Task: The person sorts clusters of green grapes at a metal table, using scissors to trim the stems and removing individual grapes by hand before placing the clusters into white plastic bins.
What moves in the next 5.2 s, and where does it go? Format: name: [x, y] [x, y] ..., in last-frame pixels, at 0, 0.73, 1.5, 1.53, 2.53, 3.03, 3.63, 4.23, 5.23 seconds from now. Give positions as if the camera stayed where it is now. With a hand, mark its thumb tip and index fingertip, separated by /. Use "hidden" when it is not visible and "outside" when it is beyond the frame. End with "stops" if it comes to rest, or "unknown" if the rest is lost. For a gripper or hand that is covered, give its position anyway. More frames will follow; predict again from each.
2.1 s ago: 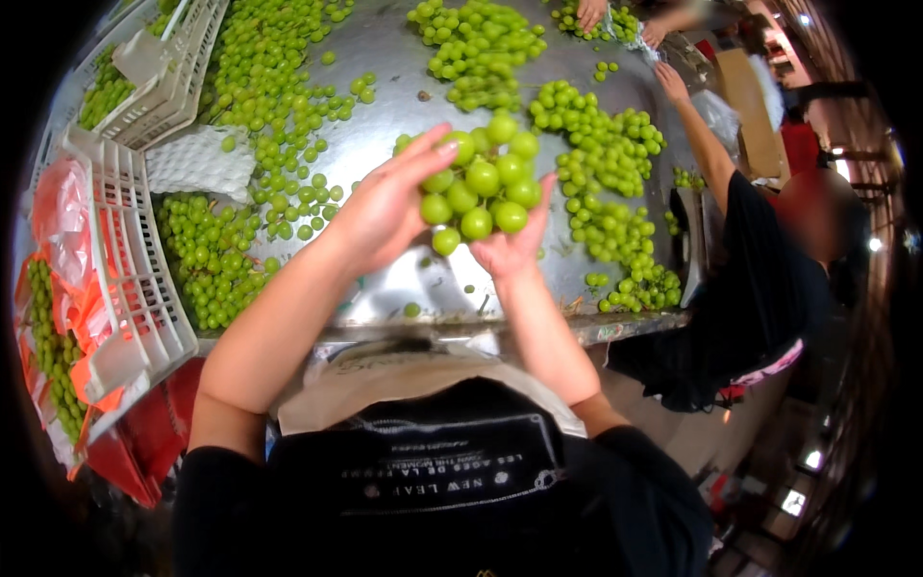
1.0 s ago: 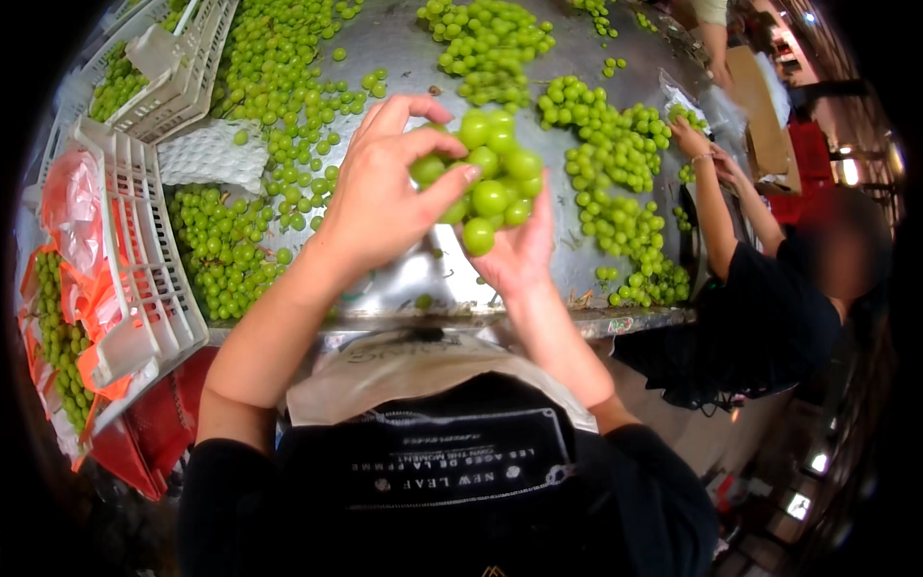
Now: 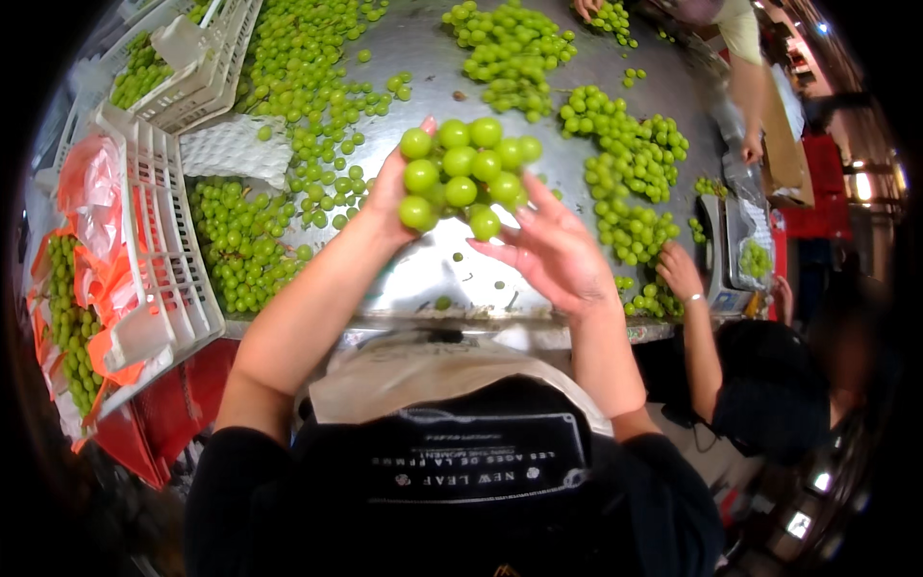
green grape cluster: [461, 175] [487, 186] [584, 150] [582, 150] hidden hidden hidden hidden hidden
small green grape cluster: hidden hidden [466, 157] [466, 157] [510, 167] [454, 175] [518, 181] [504, 182] [499, 186]
left hand: [429, 118]/[484, 134] [447, 140]/[490, 152] [414, 148]/[432, 147] [414, 152]/[427, 148] [464, 180]/[466, 103] [397, 207]/[451, 143] [441, 178]/[493, 201] [488, 211]/[482, 181] [430, 150]/[482, 178]
right hand: [523, 206]/[503, 165] [543, 190]/[508, 157] [589, 148]/[621, 155] [588, 148]/[624, 153] [540, 155]/[491, 147] [522, 226]/[496, 196] [576, 150]/[506, 125] [541, 168]/[508, 147] [549, 155]/[495, 141]

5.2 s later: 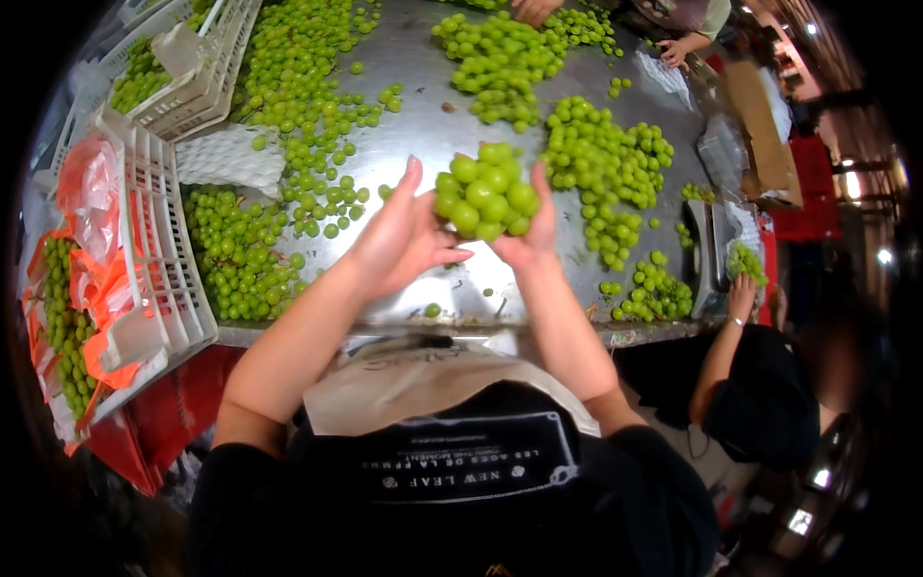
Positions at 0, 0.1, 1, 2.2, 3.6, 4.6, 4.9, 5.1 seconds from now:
small green grape cluster: [486, 193] [490, 193] [442, 182] [666, 210] hidden hidden hidden hidden
large green grape cluster: hidden hidden hidden hidden [84, 362] [304, 138] [432, 146] [461, 175]
left hand: [419, 159]/[469, 186] [430, 171]/[462, 193] [398, 160]/[427, 154] [391, 216]/[426, 234] [58, 370]/[61, 372] [280, 65]/[257, 73] [432, 150]/[428, 148] [473, 226]/[472, 226]
right hand: [534, 162]/[482, 150] [534, 168]/[486, 152] [497, 196]/[483, 165] [686, 212]/[670, 197] [400, 188]/[404, 157] [464, 238]/[469, 219] [507, 232]/[510, 214] [509, 217]/[509, 201]

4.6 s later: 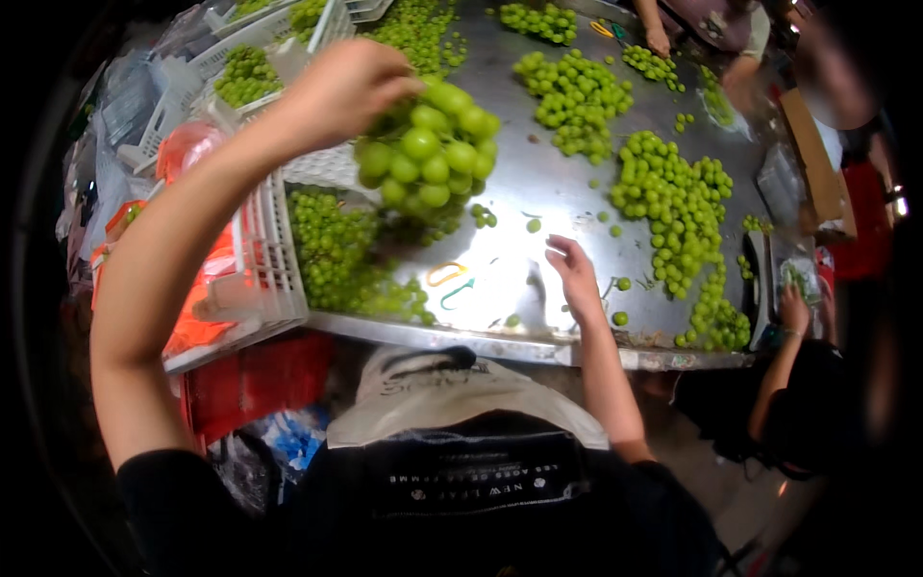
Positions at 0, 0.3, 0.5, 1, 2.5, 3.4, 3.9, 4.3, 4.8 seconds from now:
large green grape cluster: [428, 149] [516, 172] [539, 200] [518, 216] [524, 216] [506, 215] [504, 214] [505, 217] [515, 221]
green and yellow scissors: [454, 284] [454, 284] [458, 284] [468, 284] [511, 250] [520, 236] [523, 233] [518, 235] [518, 241]
left hand: [411, 87]/[389, 91] [523, 175]/[520, 172] [556, 245]/[555, 245] [456, 289]/[464, 270] [526, 246]/[521, 251] [526, 222]/[535, 243] [532, 217]/[536, 242] [528, 218]/[530, 242] [526, 224]/[521, 248]
right hand: [547, 255]/[552, 240] [585, 253]/[588, 239] [587, 240]/[587, 227] [536, 267]/[535, 276] [553, 223]/[548, 185] [536, 241]/[531, 200] [536, 240]/[531, 200] [536, 243]/[531, 202] [548, 240]/[546, 200]

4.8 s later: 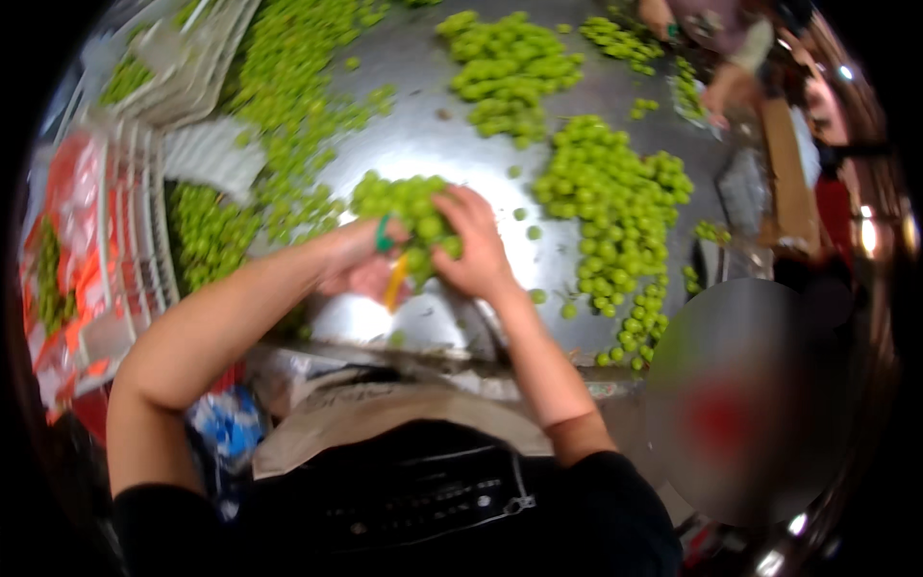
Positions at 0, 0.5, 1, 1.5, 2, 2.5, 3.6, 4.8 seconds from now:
large green grape cluster: [408, 216] [423, 207] [437, 219] [422, 215] [416, 210] stops
green and yellow scissors: [392, 257] [390, 248] [400, 237] [405, 236] [400, 251] [400, 260] [444, 304] [454, 299]
left hand: [406, 232]/[399, 263] [427, 221]/[417, 237] [433, 213]/[432, 233] [435, 212]/[444, 234] [413, 204]/[424, 234] [414, 227]/[414, 238] [454, 291]/[444, 284] [457, 279]/[447, 272]
right hand: [439, 248]/[439, 199] [453, 243]/[450, 196] [454, 238]/[450, 193] [441, 254]/[445, 192] [390, 299]/[401, 201] [391, 285]/[388, 217] [486, 253]/[489, 251] [454, 302]/[477, 247]

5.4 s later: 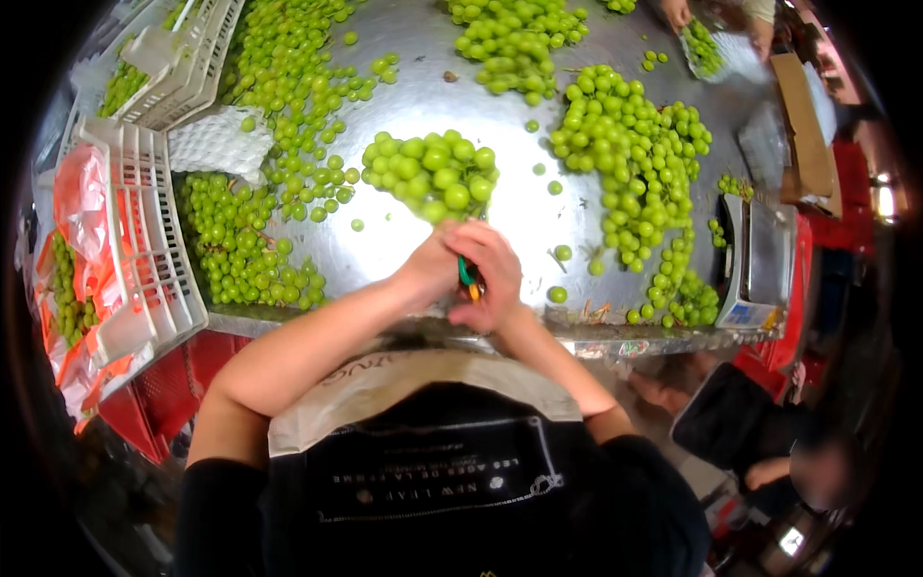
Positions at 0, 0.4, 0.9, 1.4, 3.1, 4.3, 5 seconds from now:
large green grape cluster: [433, 173] [437, 179] [515, 204] [513, 214] [506, 179] [514, 159] [524, 165]
green and yellow scissors: [470, 274] [405, 285] [395, 288] stops
left hand: [484, 254]/[489, 240] [404, 278]/[403, 244] [497, 308]/[511, 249] [430, 222]/[438, 184] [444, 173]/[459, 88] [446, 177]/[438, 121] [469, 211]/[471, 185]
right hand: [436, 307]/[456, 233] [473, 195]/[508, 152] [553, 187]/[515, 172] [573, 192]/[525, 163] [633, 173]/[534, 127] [583, 172]/[521, 129] [581, 185]/[539, 145]

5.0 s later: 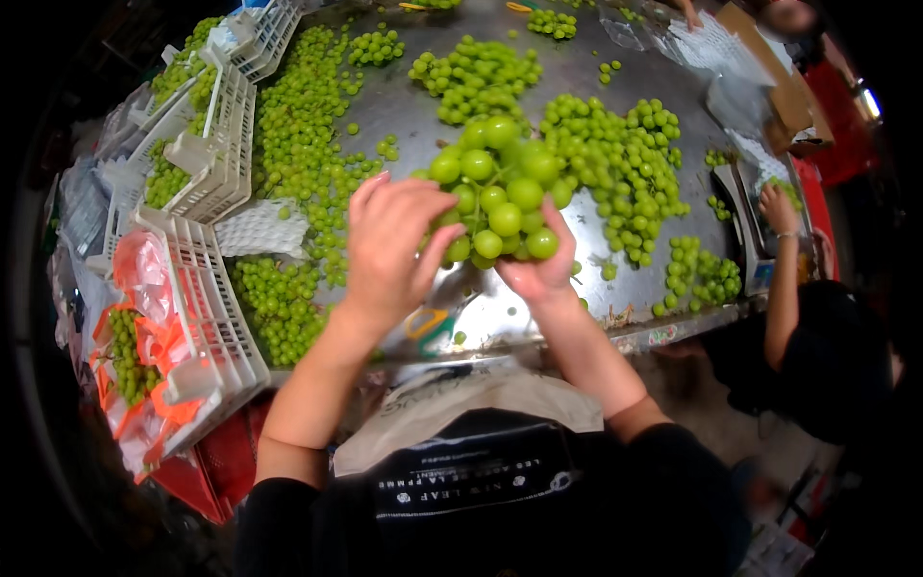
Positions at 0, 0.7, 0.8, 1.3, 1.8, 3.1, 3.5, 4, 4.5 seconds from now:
large green grape cluster: [498, 192] [503, 188] [503, 189] [482, 224] [480, 206] [417, 218] [422, 221] [433, 230] [435, 246]
left hand: [457, 231]/[451, 209] [491, 236]/[470, 197] [489, 241]/[468, 200] [451, 221]/[433, 192] [427, 258]/[411, 219] [373, 200]/[432, 186] [376, 207]/[436, 190] [382, 205]/[444, 192] [382, 212]/[447, 200]
right hand: [547, 194]/[508, 175] [538, 199]/[508, 174] [536, 199]/[506, 174] [535, 223]/[490, 200] [538, 196]/[493, 183] [471, 265]/[467, 213] [455, 264]/[438, 240] [438, 256]/[447, 221] [480, 226]/[491, 190]

